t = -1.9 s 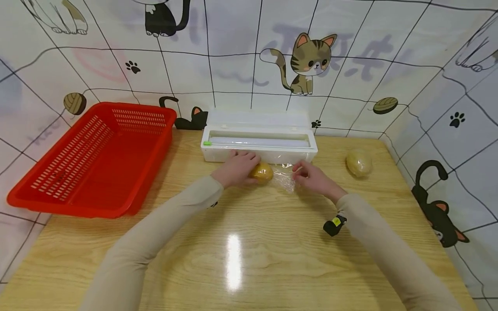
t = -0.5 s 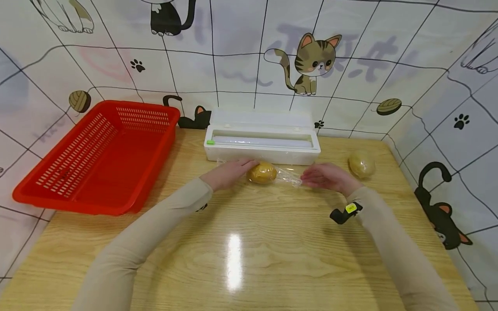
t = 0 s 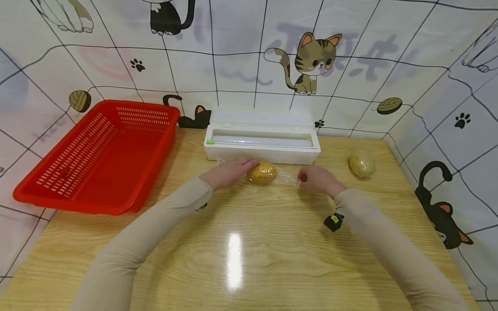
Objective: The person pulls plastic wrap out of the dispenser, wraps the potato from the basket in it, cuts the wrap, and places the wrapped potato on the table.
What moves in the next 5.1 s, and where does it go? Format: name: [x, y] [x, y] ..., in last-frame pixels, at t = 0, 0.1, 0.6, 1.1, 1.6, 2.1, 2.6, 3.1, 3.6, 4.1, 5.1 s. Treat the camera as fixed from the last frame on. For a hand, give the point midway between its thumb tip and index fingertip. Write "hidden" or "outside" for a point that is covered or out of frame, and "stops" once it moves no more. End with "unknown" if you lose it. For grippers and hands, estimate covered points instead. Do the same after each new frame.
clear plastic wrap sheet: [268, 173] [269, 173] [268, 172] [264, 171] [261, 169] [245, 169] stops
left hand: [251, 167] [251, 167] [252, 167] [252, 167] [259, 171] [229, 147] [218, 144] stops
right hand: [304, 182] [303, 182] [307, 174] [292, 172] [271, 172] [268, 160] [245, 153] [216, 144] [219, 143] [237, 145] [299, 148]

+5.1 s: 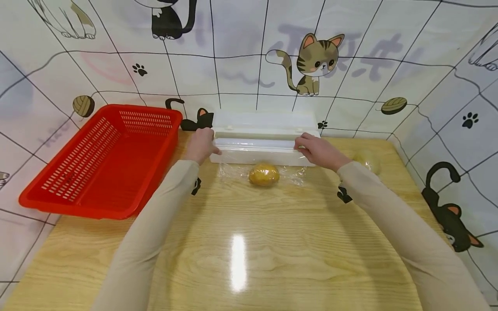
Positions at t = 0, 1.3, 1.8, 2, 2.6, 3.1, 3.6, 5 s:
left hand: [220, 149] [220, 148] [221, 150] [223, 152] [228, 159] [234, 169] [233, 172] [223, 170]
right hand: [302, 150] [309, 155] [308, 159] [309, 156] [306, 159] [298, 170] [292, 176] [302, 167]

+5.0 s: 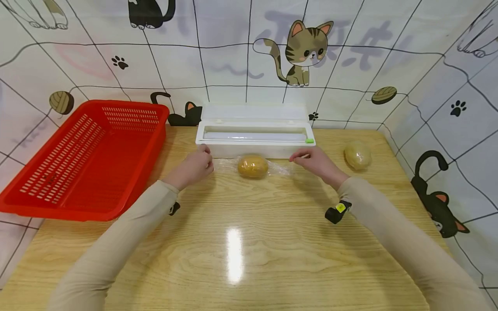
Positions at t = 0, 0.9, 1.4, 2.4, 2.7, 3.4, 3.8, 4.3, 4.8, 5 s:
yellow-brown potato: [253, 167] [253, 167] [251, 167] [256, 174] [256, 175] [255, 178] stops
clear plastic wrap sheet: [253, 167] [253, 166] [251, 167] [262, 176] [260, 176] [263, 184] [261, 186] [262, 187] [258, 185] [258, 185]
left hand: [213, 166] [249, 166] [254, 162] [258, 170] [261, 170] stops
right hand: [293, 161] [262, 165] [257, 166] [276, 187] [276, 186] [271, 190] [269, 191] [278, 186] [269, 191] [268, 189]

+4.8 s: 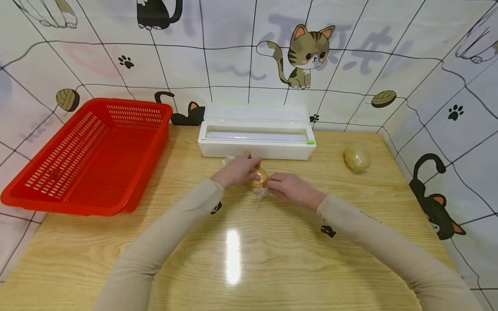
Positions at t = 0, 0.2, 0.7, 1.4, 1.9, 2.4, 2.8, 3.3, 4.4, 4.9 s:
clear plastic wrap sheet: [259, 185] [259, 184] [258, 183] [261, 180] [261, 178] [257, 174] [253, 172] [246, 175] [249, 178] [255, 171]
left hand: [263, 174] [263, 173] [262, 172] [263, 177] [261, 172] [262, 170] [255, 173] [245, 185] [251, 182] [252, 182]
right hand: [270, 190] [269, 189] [269, 184] [273, 180] [272, 179] [269, 177] [262, 172] stops

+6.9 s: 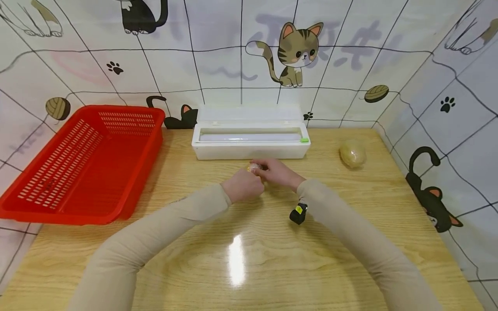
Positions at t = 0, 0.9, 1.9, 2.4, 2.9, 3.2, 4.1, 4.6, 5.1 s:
yellow-brown potato: [255, 174] [250, 184] stops
clear plastic wrap sheet: [254, 169] [249, 184] stops
left hand: [255, 189] [264, 174] [252, 173] [248, 176] [249, 178] [252, 175] [248, 182] [251, 180] [249, 183]
right hand: [255, 166] [254, 172] [254, 168] [253, 167] [252, 174] [252, 182] [245, 183] stops

